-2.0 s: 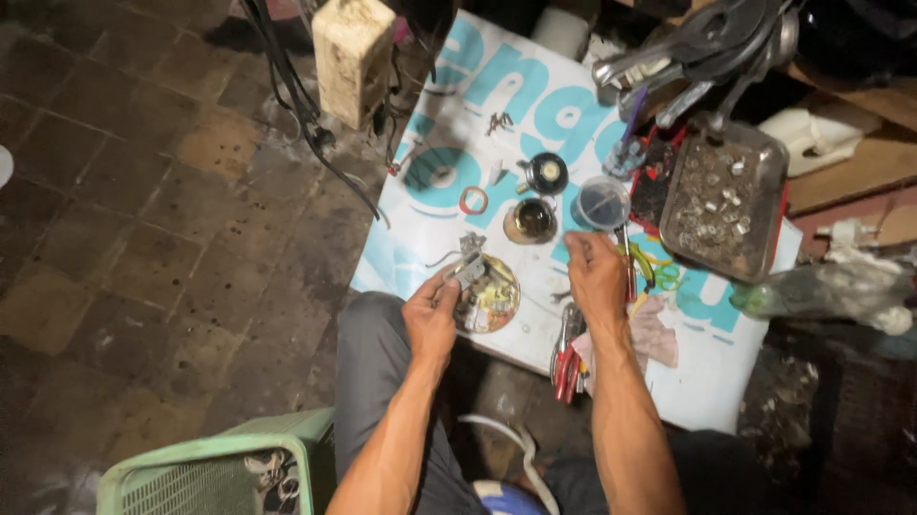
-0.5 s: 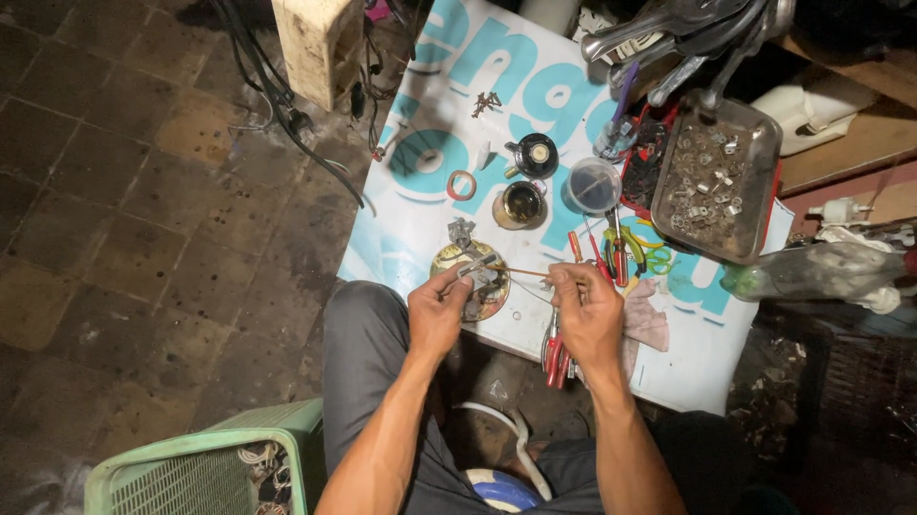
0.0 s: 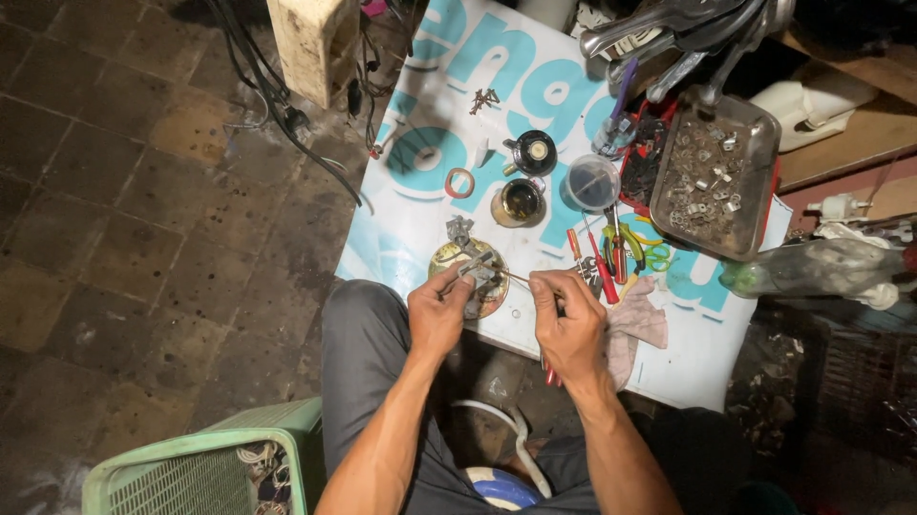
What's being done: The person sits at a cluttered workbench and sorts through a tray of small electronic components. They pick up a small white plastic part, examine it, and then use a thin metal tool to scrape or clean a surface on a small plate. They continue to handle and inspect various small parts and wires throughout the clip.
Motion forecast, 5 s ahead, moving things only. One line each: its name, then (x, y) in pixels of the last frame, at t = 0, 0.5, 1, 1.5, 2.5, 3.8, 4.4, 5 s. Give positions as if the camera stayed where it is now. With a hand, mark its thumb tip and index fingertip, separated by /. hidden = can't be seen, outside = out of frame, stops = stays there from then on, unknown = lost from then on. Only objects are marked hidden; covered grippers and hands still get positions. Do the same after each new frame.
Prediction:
gray metal housing with bent rod: (476, 275) (476, 273) (473, 266) (480, 264) (480, 270) (486, 279) (441, 258) (441, 260)
thin applicator stick: (521, 278) (520, 277) (508, 271) (510, 270) (525, 271) (537, 286) (535, 226) (536, 224)
left hand: (467, 278)/(461, 261) (474, 281)/(465, 262) (473, 284)/(471, 266) (473, 281)/(470, 264) (467, 279)/(460, 263) (461, 285)/(469, 284) (425, 269)/(421, 258) (425, 268)/(423, 259)
right hand: (537, 279)/(533, 282) (533, 276)/(529, 281) (523, 270)/(520, 275) (520, 271)/(514, 277) (552, 270)/(545, 275) (587, 285)/(576, 288) (530, 234)/(546, 207) (456, 323)/(458, 283)

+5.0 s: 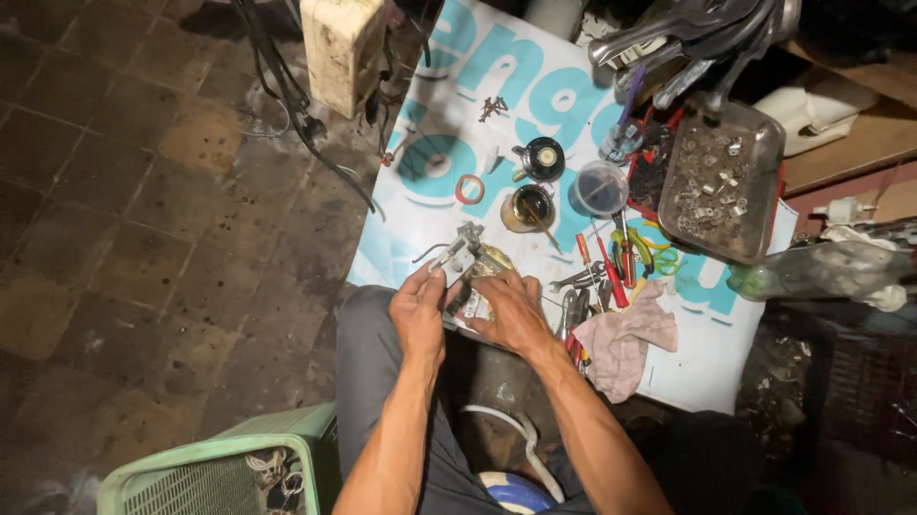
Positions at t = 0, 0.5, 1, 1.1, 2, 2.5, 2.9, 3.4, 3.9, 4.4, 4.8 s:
gray metal housing with bent rod: (456, 263) (474, 265) (429, 260) (412, 252) (468, 269) (511, 289) (510, 288) (458, 260) (475, 267) (503, 281) (505, 285)
small pale gray insert block: (489, 298) (498, 291) (510, 295) (505, 304) (485, 308) (485, 308) (485, 308) (485, 308) (504, 296) (518, 296) (515, 298)
left hand: (440, 272)/(437, 263) (459, 276)/(457, 267) (421, 268)/(420, 263) (401, 267)/(399, 261) (451, 276)/(449, 269) (489, 294)/(490, 289) (495, 298)/(494, 291) (441, 275)/(440, 268) (459, 279)/(457, 273) (485, 293)/(481, 283) (488, 296)/(487, 290)
right hand: (469, 326)/(471, 287) (492, 311)/(502, 266) (504, 310)/(522, 272) (495, 320)/(511, 284) (527, 327)/(527, 314) (518, 305)/(526, 285) (519, 304)/(526, 282) (492, 333)/(498, 292) (495, 323)/(513, 278) (499, 310)/(527, 270) (493, 310)/(523, 268)

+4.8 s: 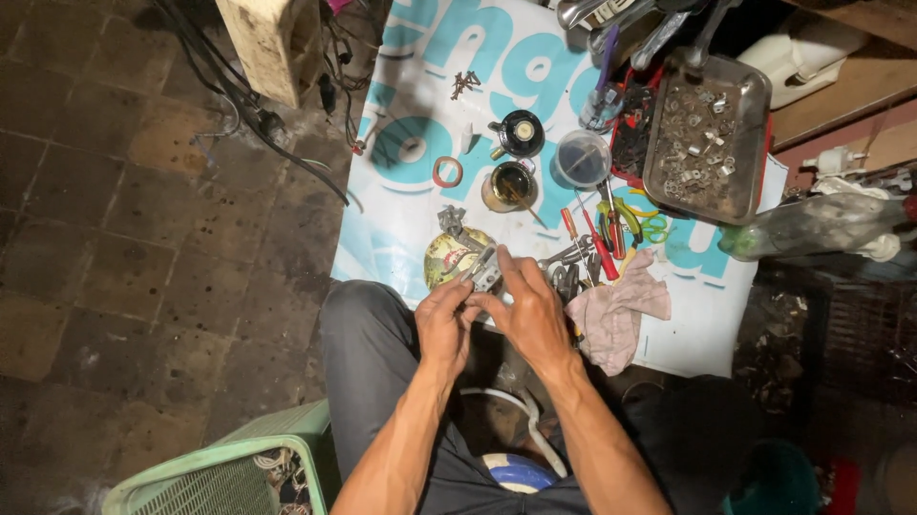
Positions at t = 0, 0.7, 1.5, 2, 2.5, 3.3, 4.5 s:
gray metal housing with bent rod: (484, 270) (488, 274) (506, 287) (506, 289) (516, 297) (544, 303) (575, 292)
left hand: (468, 283)/(467, 276) (473, 288)/(470, 279) (510, 307)/(494, 278) (508, 307)/(491, 280) (518, 315)/(505, 296) (534, 320)/(521, 295) (452, 241)/(448, 216)
right hand: (473, 297)/(501, 251) (474, 298)/(504, 266) (523, 294)/(528, 286) (513, 304)/(516, 296) (523, 306)/(521, 304) (556, 306)/(556, 301) (580, 308)/(590, 291)

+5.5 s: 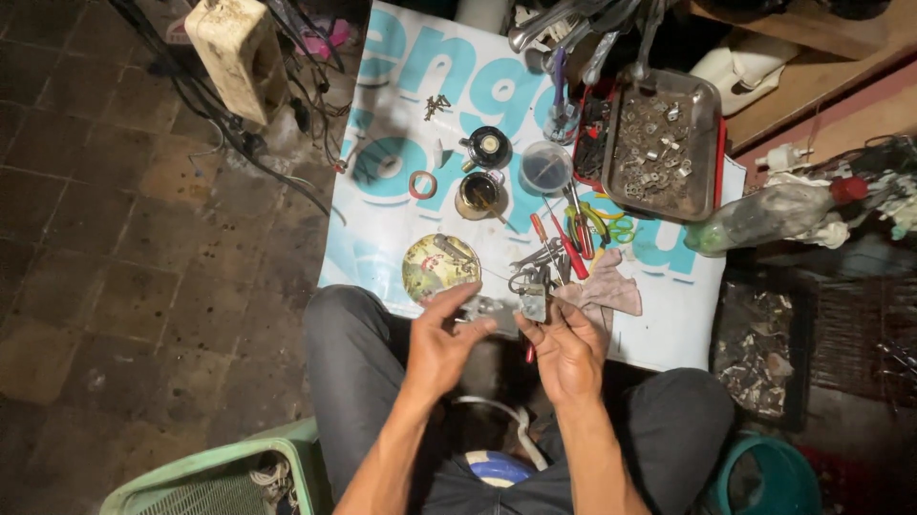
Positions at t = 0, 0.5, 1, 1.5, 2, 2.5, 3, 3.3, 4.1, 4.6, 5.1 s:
gray metal housing with bent rod: (532, 302) (531, 306) (517, 313) (512, 316) (511, 320) (511, 323) (516, 327) (520, 330) (512, 335) (498, 346) (490, 362)
gray cast metal valve piece: (484, 310) (502, 320) (497, 321) (497, 325) (498, 328) (499, 331) (501, 338) (503, 341) (500, 342) hidden hidden
left hand: (495, 322)/(476, 283) (514, 334)/(497, 296) (515, 336)/(497, 301) (516, 335)/(500, 304) (518, 340)/(501, 306) (520, 343)/(503, 312) (520, 352)/(509, 320) (524, 355)/(513, 321) (516, 351)/(513, 326) (494, 364)/(504, 343) (488, 372)/(493, 367)
right hand: (552, 310)/(549, 304) (546, 316)/(542, 309) (535, 316)/(534, 312) (530, 318)/(530, 314) (529, 317)/(529, 316) (527, 325)/(527, 322) (531, 334)/(531, 333) (536, 337)/(534, 334) (527, 339)/(525, 325) (511, 359)/(511, 336) (501, 377)/(499, 372)

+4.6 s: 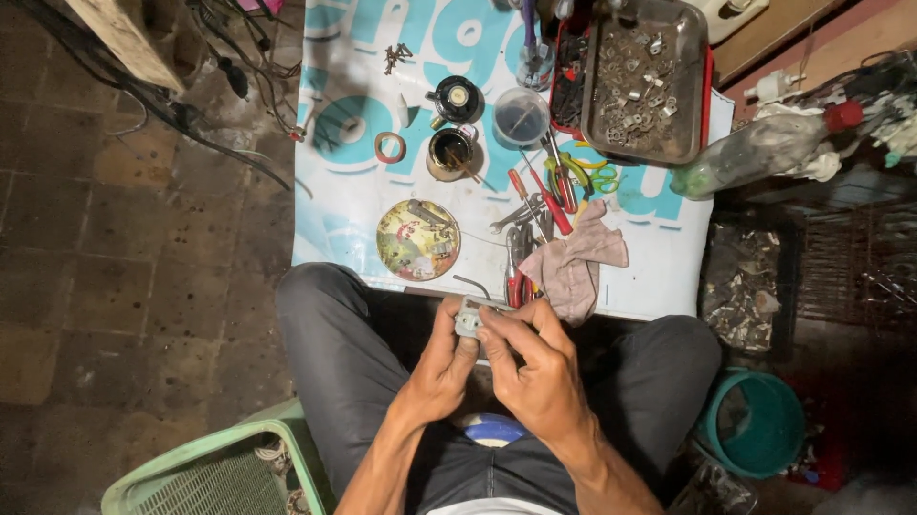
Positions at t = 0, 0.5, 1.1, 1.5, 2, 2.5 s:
gray metal housing with bent rod: (471, 319) (467, 335) (406, 324) (358, 314) (362, 312) (371, 311)
left hand: (469, 338)/(480, 315) (464, 346)/(472, 338) (399, 326)/(407, 320) (343, 321)/(359, 317) (347, 320)/(361, 312) (359, 321)/(371, 307)
right hand: (486, 332)/(484, 308) (478, 351)/(476, 346) (436, 319)/(430, 305) (395, 274)/(403, 264) (404, 272)/(410, 271) (434, 298)/(424, 297)

